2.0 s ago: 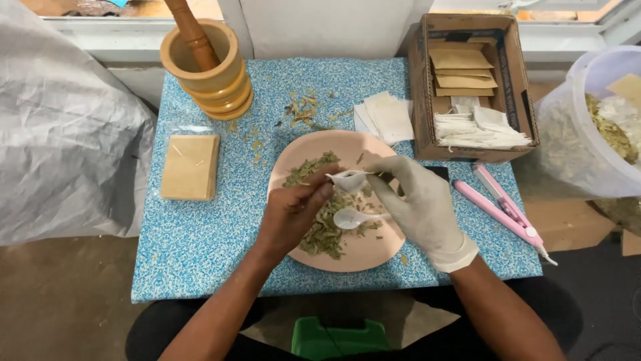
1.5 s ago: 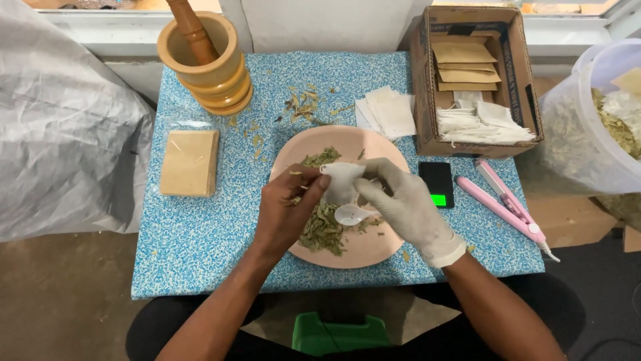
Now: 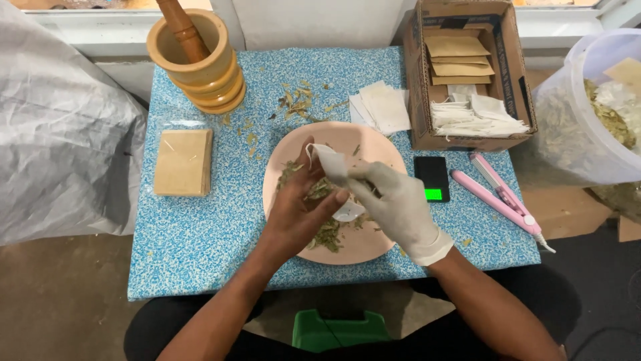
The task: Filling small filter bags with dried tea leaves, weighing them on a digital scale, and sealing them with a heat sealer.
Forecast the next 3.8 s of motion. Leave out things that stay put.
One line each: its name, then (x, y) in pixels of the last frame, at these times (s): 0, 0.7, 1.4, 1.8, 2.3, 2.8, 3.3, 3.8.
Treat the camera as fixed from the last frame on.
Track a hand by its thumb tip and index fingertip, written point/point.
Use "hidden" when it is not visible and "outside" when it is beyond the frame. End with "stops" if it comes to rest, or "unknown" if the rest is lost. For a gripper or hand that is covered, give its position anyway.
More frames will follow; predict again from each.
white filter tea bag with string: (332, 164) (301, 163) (285, 178) (306, 184) (320, 197) (326, 199) (324, 201) (303, 185)
white plastic spoon: (354, 211) (359, 212) (365, 194) (360, 189) (387, 170) (376, 178) (364, 173) (372, 197)
left hand: (350, 193)/(310, 137) (290, 160)/(292, 136) (278, 157)/(297, 142) (331, 202)/(323, 153) (341, 220)/(337, 174) (344, 220)/(333, 176) (342, 215)/(333, 183) (329, 195)/(312, 168)
right hand: (349, 182)/(348, 173) (377, 213)/(383, 200) (391, 176)/(393, 189) (374, 188)/(372, 184) (417, 173)/(401, 159) (405, 179)/(386, 164) (422, 169)/(401, 164) (385, 202)/(383, 200)

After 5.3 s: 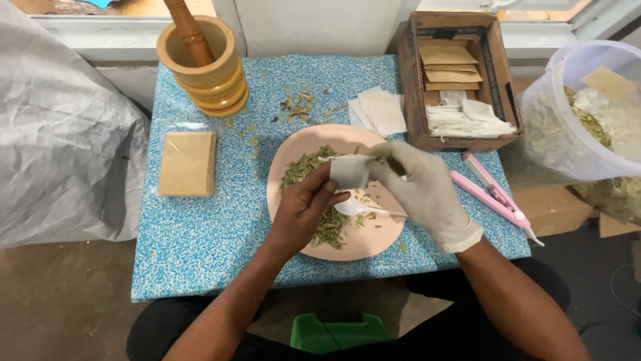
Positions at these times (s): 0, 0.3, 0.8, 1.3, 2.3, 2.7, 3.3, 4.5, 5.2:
white filter tea bag with string: (350, 171) (355, 174) (437, 154) (438, 162) stops
left hand: (327, 185)/(334, 161) (333, 190)/(339, 165) (317, 176)/(310, 139) (315, 171)/(311, 137) (293, 171)/(305, 145) (279, 170)/(286, 148) (306, 186)/(314, 166) (298, 184)/(304, 163) (299, 185)/(307, 166)
right hand: (370, 165)/(368, 157) (380, 169)/(375, 143) (446, 158)/(450, 148) (450, 168)/(454, 154) (445, 167)/(445, 151) (444, 165)/(442, 154) (452, 160)/(452, 157) (445, 164)/(443, 153) (441, 163)/(442, 156)

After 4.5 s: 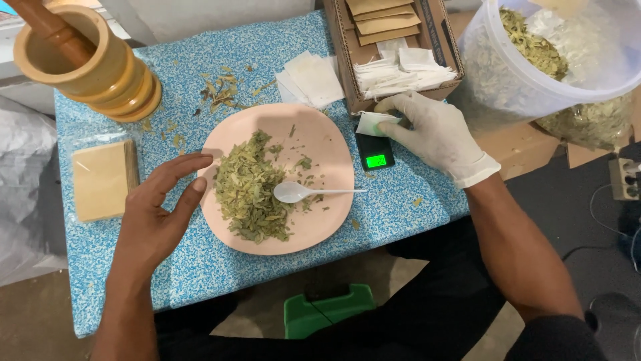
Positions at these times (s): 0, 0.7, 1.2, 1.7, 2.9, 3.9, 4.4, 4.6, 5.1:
white filter tea bag with string: (375, 124) (374, 123) (306, 164) (254, 185) (256, 183) (262, 181) (273, 191) (272, 191) (269, 196)
pink heat sealer: (388, 166) (388, 166) (388, 166) (388, 166) (431, 146) (285, 185) (248, 177) (251, 171) (253, 176)
left hand: (203, 185)/(210, 159) (205, 186)/(214, 162) (254, 201)/(251, 164) (241, 185)/(258, 175) (252, 195)/(244, 159) (253, 194)/(258, 162) (260, 195)/(259, 160) (262, 197)/(260, 161) (265, 200)/(264, 163)
right hand: (383, 125)/(380, 114) (379, 126)/(379, 117) (316, 159)/(312, 141) (274, 157)/(279, 154) (421, 159)/(438, 134) (298, 187)/(290, 150) (272, 184)/(265, 155) (271, 183)/(268, 155) (276, 189)/(266, 165)

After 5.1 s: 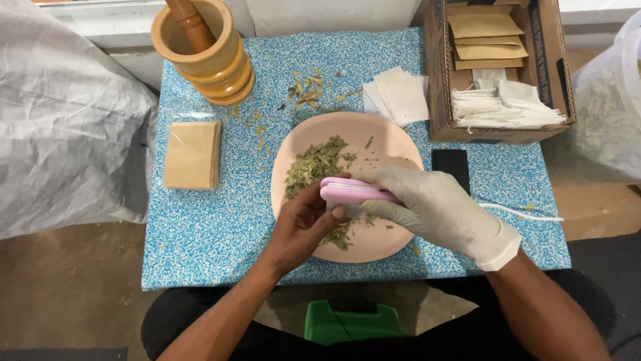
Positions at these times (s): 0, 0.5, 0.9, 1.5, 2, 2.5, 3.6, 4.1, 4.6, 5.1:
white filter tea bag with string: (347, 208) (345, 208) (345, 207) hidden hidden hidden hidden hidden hidden (345, 184)
pink heat sealer: (362, 193) (362, 194) (363, 192) (368, 183) (366, 170) (357, 174) (345, 177) (346, 179) (348, 175) (353, 174)
left hand: (344, 211)/(347, 174) (344, 213)/(345, 177) (344, 212)/(345, 175) (339, 189)/(340, 157) (345, 180)/(347, 155) (343, 192)/(342, 161) (338, 190)/(339, 165) (338, 192)/(342, 166) (341, 189)/(342, 156) (336, 181)/(342, 169)
right hand: (359, 204)/(350, 177) (361, 207)/(352, 176) (362, 206)/(353, 174) (363, 196)/(359, 163) (370, 190)/(360, 154) (372, 189)/(355, 151) (368, 185)/(348, 151) (366, 191)/(349, 156) (368, 194)/(351, 154) (365, 187)/(348, 169)

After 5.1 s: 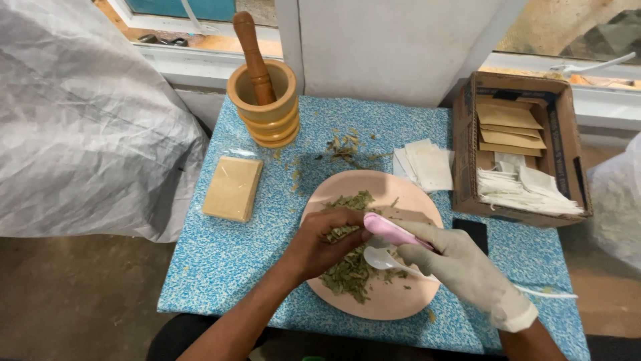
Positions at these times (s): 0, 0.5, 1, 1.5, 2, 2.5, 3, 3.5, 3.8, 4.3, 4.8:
white filter tea bag with string: (376, 239) (379, 235) (377, 238) (369, 233) (359, 233) (349, 232) (347, 231) (365, 228) (361, 237) stops
pink heat sealer: (398, 233) (404, 223) (400, 226) (400, 229) (392, 235) (387, 241) (386, 243) (400, 237) (402, 244) (402, 245) (398, 242)
left hand: (367, 234)/(374, 224) (370, 235)/(363, 235) (374, 236)/(382, 224) (359, 219)/(367, 218) (350, 220)/(349, 215) (343, 209)/(353, 210) (333, 200)/(345, 208) (358, 224)/(364, 201) (353, 222)/(357, 217) stops
right hand: (396, 244)/(378, 224) (397, 236)/(382, 206) (395, 239)/(383, 209) (392, 249)/(377, 212) (389, 249)/(378, 217) (382, 261)/(376, 220) (378, 257)/(376, 219) (396, 251)/(389, 216) (402, 261)/(391, 224) (396, 263)/(387, 223) (396, 254)/(387, 216)

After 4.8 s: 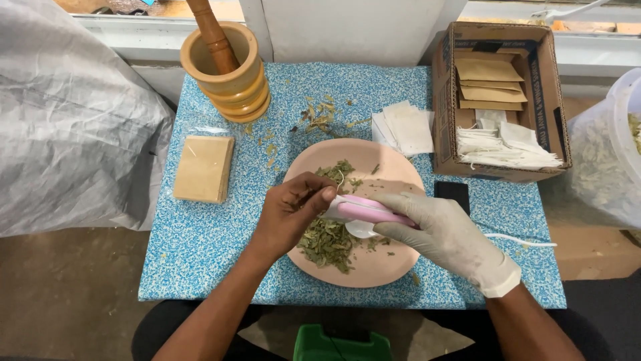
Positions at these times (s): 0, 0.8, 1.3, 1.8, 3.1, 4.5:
white filter tea bag with string: (338, 209) (348, 197) (353, 206) (357, 211) (358, 216) (342, 238)
pink heat sealer: (377, 211) (379, 200) (377, 200) (377, 199) (374, 205) (363, 236)
left hand: (331, 190)/(338, 188) (341, 196)/(342, 186) (345, 201)/(348, 198) (349, 202)/(353, 202) (350, 210)/(352, 204) (341, 198)/(356, 204)
right hand: (375, 224)/(364, 186) (365, 214)/(359, 188) (363, 212)/(356, 186) (365, 214)/(358, 185) (357, 217)/(352, 184) (362, 249)/(356, 220)

